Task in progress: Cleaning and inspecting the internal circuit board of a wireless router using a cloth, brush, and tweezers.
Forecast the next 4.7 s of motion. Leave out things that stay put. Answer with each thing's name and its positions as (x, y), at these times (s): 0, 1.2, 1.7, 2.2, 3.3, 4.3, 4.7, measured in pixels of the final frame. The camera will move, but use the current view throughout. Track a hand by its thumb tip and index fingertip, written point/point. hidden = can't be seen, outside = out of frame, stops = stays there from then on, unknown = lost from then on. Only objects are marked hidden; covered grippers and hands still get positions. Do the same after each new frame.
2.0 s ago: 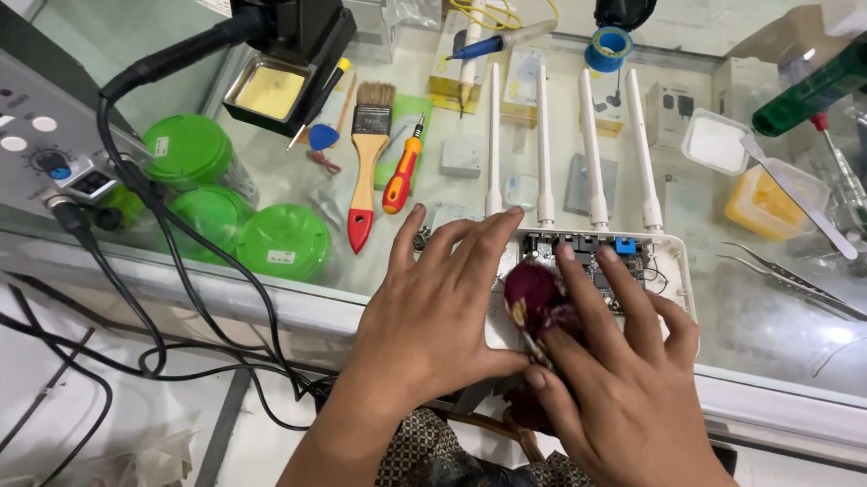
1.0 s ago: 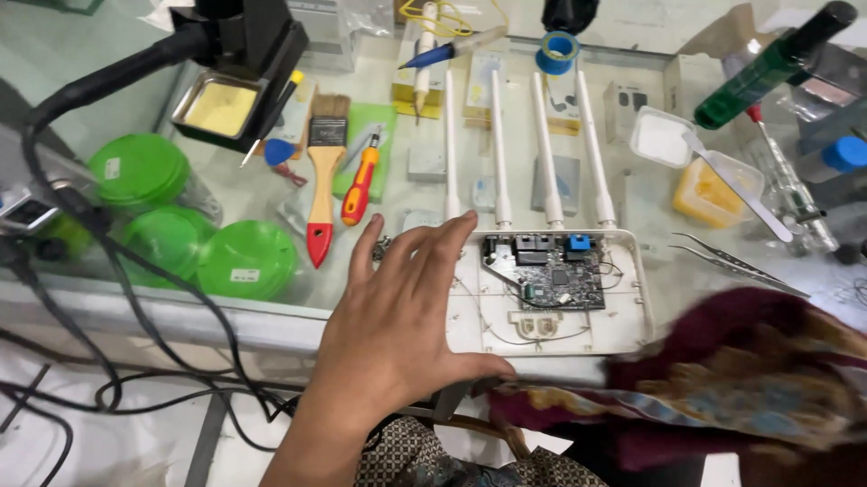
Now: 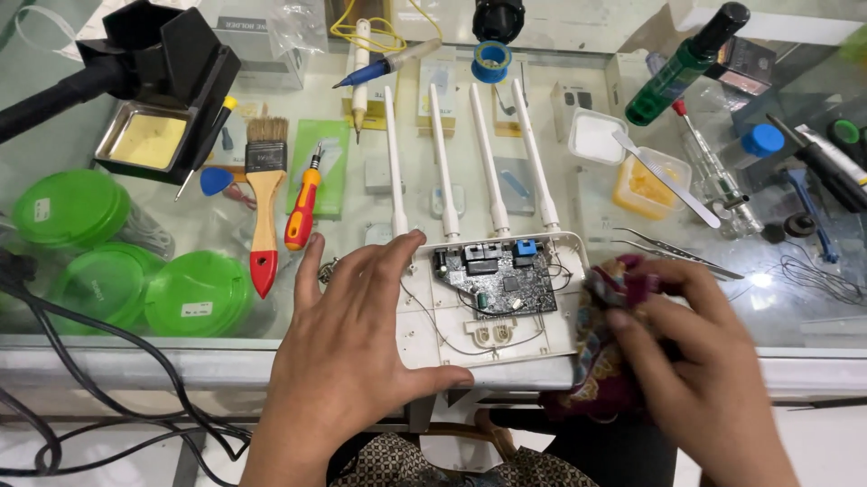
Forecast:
maroon patterned cloth: (606, 338) (555, 308) (531, 283) (512, 277) (514, 295) (523, 277) (489, 263)
right hand: (619, 317)/(626, 337) (551, 303)/(560, 306) (536, 322)/(536, 312) (521, 317)/(512, 302) (524, 317)/(497, 290) (535, 306)/(534, 268) (506, 299)/(496, 263)

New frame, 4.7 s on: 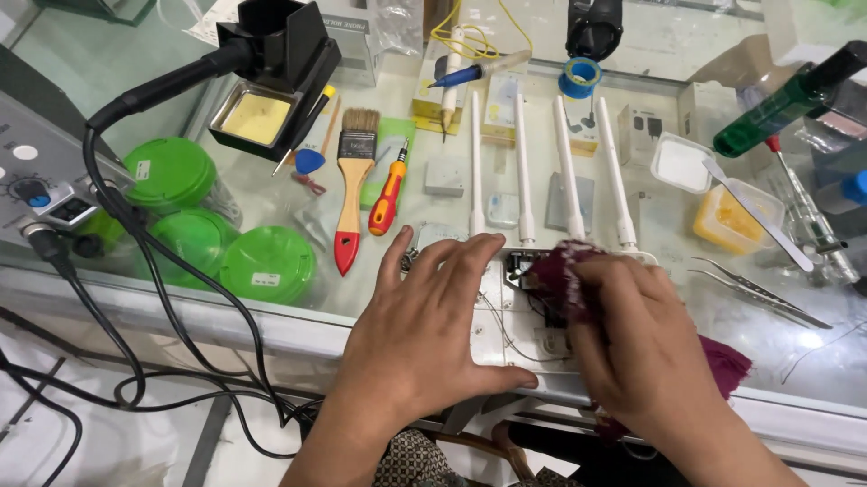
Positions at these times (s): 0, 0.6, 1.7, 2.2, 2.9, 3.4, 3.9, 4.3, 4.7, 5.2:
maroon patterned cloth: (566, 277) hidden (636, 338) (763, 379) outside outside outside (387, 449) (462, 336) (487, 298)
opened white four-antenna router: (549, 304) (549, 304) (549, 304) (588, 311) (601, 333) (601, 333) (601, 333) (601, 333) (571, 301) (575, 303)
left hand: (529, 387)/(496, 241) (527, 386)/(496, 241) (532, 388)/(496, 239) (550, 400)/(522, 242) outside outside outside (404, 437)/(403, 395) (432, 364)/(469, 335) (476, 319)/(471, 303)

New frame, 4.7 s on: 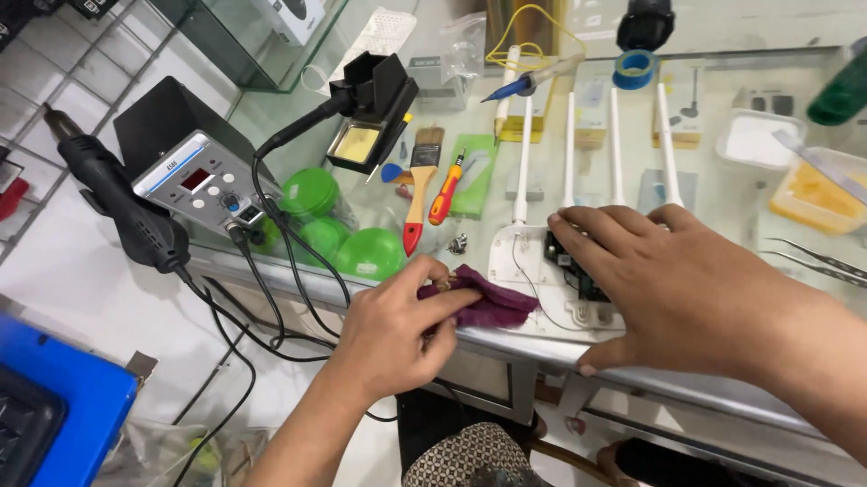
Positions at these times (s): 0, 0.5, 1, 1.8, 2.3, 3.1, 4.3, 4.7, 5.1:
maroon patterned cloth: (485, 300) (516, 274) (454, 260) (447, 271) (445, 282) (668, 284) (656, 291) (613, 293) (339, 185)
wooden paintbrush with red tip: (421, 183) (421, 183) (421, 183) (423, 178) (372, 255) (498, 303) (602, 459) (389, 337) (289, 339)
opened white four-antenna router: (589, 275) (590, 277) (608, 239) (617, 233) (606, 248) stops
left hand: (449, 314)/(479, 293) (491, 283)/(490, 272) (412, 266)/(442, 236) (427, 197)/(405, 196) (364, 272)/(385, 282) (497, 356)/(503, 301) (566, 465)/(610, 426) (373, 371)/(377, 328) (323, 410)/(304, 358)
right hand: (577, 370)/(554, 221) (578, 362)/(556, 223) (587, 310)/(578, 177) (584, 259)/(574, 182) (467, 283)/(464, 243) (791, 294)/(714, 253) outside/(738, 284) (760, 408)/(624, 289) (397, 193)/(388, 167)

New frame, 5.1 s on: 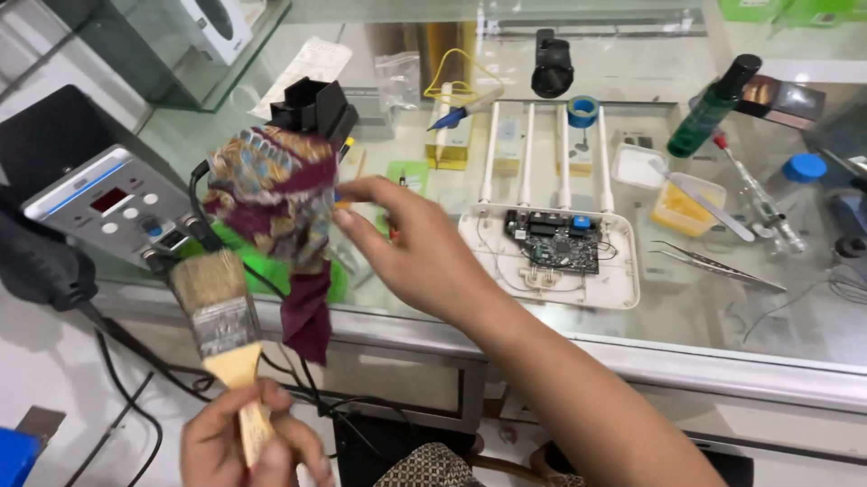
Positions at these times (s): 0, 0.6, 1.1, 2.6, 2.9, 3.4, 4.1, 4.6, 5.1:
maroon patterned cloth: (278, 210) (297, 235) stops
wooden paintbrush with red tip: (237, 372) (434, 229) (390, 271) (601, 265) (618, 296) (637, 271) (651, 294) (646, 273) (637, 269)
opened white four-antenna router: (549, 254) (551, 257) (554, 276) (575, 169) (584, 173) (574, 195) (591, 194) (587, 199) (587, 191)
left hand: (285, 443)/(259, 390) (459, 279)/(469, 252) (446, 302)/(436, 290) (612, 260)/(625, 254) (642, 264)/(635, 269) (652, 279)/(676, 271) (631, 322)/(667, 300) (630, 303)/(663, 290) (660, 289)/(657, 274)
right hand: (363, 211)/(349, 188) (638, 273)/(636, 273) (667, 285)/(646, 274) (659, 147)/(651, 159) (663, 150)/(652, 162) (647, 162)/(637, 172) (660, 164)/(648, 177) (659, 165)/(639, 167) (664, 159)/(650, 169)

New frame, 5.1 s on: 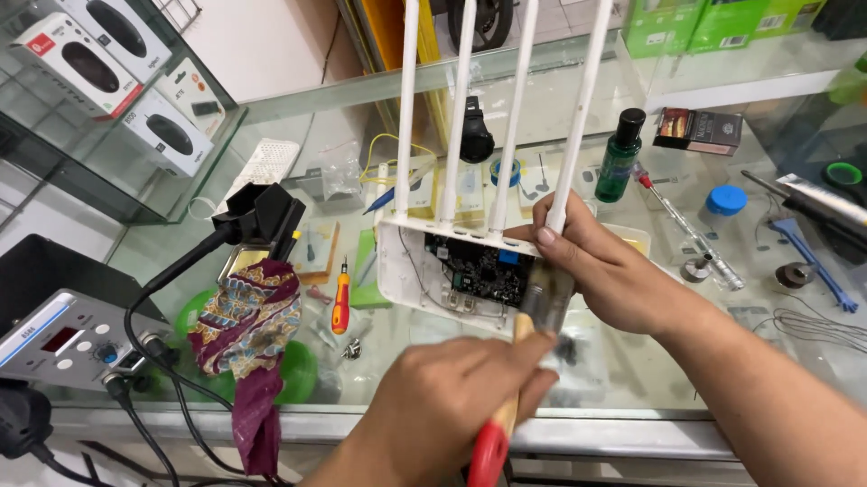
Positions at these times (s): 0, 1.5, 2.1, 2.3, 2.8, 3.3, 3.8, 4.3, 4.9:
wooden paintbrush with red tip: (519, 354) (419, 377) (380, 359) (399, 376) (367, 357) (333, 330) (368, 352) (390, 372) (490, 437)
opened white four-antenna router: (471, 275) (482, 244) (486, 251) (485, 261) (483, 279) (489, 274) stops
left hand: (544, 374)/(538, 358) (432, 392)/(445, 362) (404, 367)/(422, 335) (410, 376)/(431, 359) (376, 362)/(399, 348) (353, 329)/(362, 307) (389, 339)/(410, 342) (407, 373)/(435, 356) (488, 414)/(511, 403)
right hand: (544, 230)/(540, 237) (581, 214)/(580, 207) (577, 221)/(575, 213) (576, 218)/(573, 217) (567, 230)/(565, 231) (568, 224)/(567, 226) (566, 224)/(566, 227) (561, 224)/(561, 232) (567, 220)/(564, 226)

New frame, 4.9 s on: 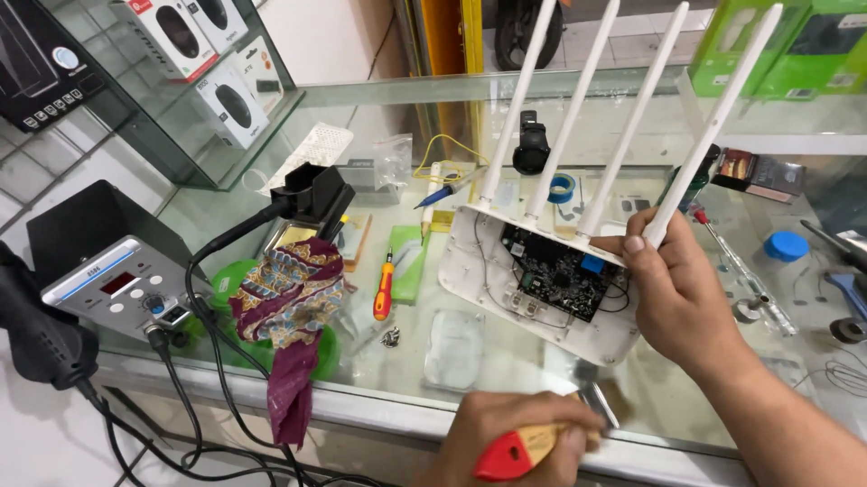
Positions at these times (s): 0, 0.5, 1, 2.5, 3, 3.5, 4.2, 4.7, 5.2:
wooden paintbrush with red tip: (553, 433) (567, 408) (575, 395) (466, 342) (480, 374) (442, 401) (452, 358) (420, 338) (409, 331)
opened white four-antenna router: (545, 280) (539, 281) (530, 289) (534, 300) (534, 301) (549, 306) (544, 290) (551, 305) (557, 318)
left hand: (552, 411)/(576, 404) (575, 411)/(590, 404) (593, 396)/(610, 387) (507, 375)/(521, 354) (533, 403)/(541, 407) (463, 441)/(475, 399) (488, 378)/(499, 351) (442, 326)/(457, 299) (441, 324)/(459, 300)
right hand: (634, 240)/(628, 245) (621, 248)/(618, 253) (616, 251)/(613, 261) (628, 252)/(618, 257) (631, 238)/(622, 247) (636, 233)/(620, 238) (636, 243)/(627, 248) (641, 241)/(627, 244) (644, 251)/(635, 254)

